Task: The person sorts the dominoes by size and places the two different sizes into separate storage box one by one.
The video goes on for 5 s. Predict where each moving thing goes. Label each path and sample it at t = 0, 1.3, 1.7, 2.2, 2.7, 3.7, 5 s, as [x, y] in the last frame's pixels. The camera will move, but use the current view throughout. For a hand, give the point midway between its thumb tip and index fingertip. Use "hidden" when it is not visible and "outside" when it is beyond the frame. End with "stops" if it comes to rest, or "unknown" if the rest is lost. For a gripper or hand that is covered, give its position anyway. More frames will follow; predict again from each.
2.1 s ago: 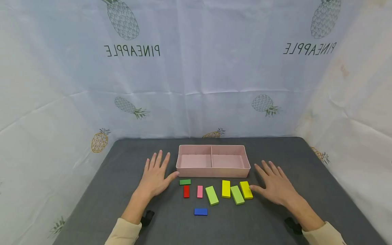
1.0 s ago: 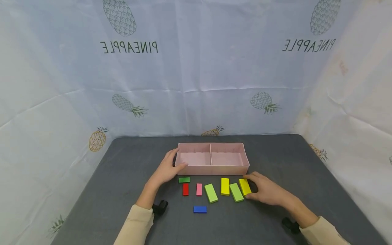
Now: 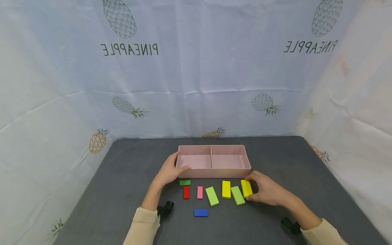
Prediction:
large yellow domino: [247, 189] [233, 160] [228, 154] [222, 156] [218, 159] stops
right hand: [246, 192] [232, 162] [227, 157] [220, 159] [216, 162] [216, 158] [226, 172]

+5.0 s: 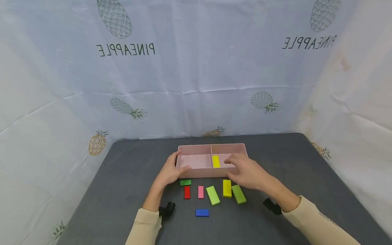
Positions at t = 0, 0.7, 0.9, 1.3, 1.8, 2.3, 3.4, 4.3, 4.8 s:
large light green domino: [239, 195] [239, 195] [239, 195] [239, 195] [239, 195] [238, 190] [231, 163] [225, 154] [223, 157]
right hand: [226, 172] [231, 187] [233, 191] [235, 199] [236, 199] [236, 192] [229, 166] [222, 157] [220, 160]

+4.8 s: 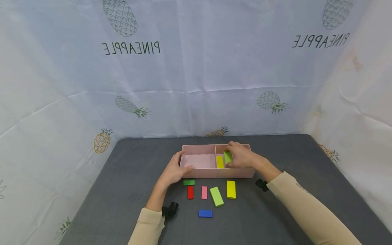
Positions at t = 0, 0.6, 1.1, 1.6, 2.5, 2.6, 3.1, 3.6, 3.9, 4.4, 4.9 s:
right hand: [225, 161] [224, 164] [222, 162] [224, 157] [230, 167] [230, 169] [229, 180] [228, 191] [228, 194] [229, 197] [228, 197]

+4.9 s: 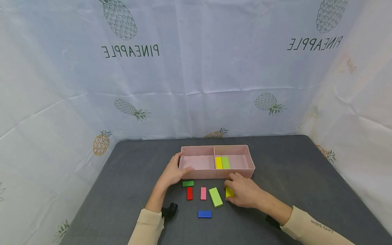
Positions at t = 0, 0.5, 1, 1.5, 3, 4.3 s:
large yellow domino: [230, 192] [229, 192] [230, 190] [230, 184] [231, 163] [232, 158]
right hand: [226, 197] [226, 198] [227, 196] [226, 190] [228, 167] [229, 163]

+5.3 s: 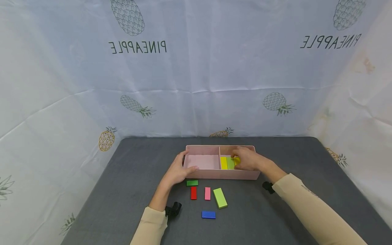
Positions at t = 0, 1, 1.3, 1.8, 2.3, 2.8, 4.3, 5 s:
large light green domino: [220, 198] [220, 198] [220, 198] [220, 198] [220, 198] [220, 199] [226, 197] [234, 184]
right hand: [233, 165] [232, 166] [230, 171] [225, 182] [221, 192] [219, 201] [222, 200] [229, 187]

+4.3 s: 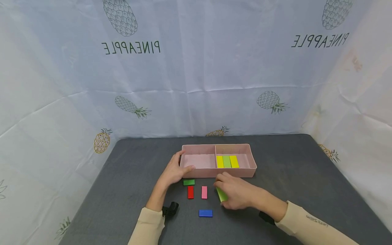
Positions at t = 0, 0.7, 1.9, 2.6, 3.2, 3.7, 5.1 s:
large light green domino: [222, 195] [230, 182] [239, 155] [242, 157] [240, 160] [239, 160] [242, 162]
right hand: [218, 198] [225, 185] [235, 157] [238, 161] [236, 163] [235, 165] [246, 156]

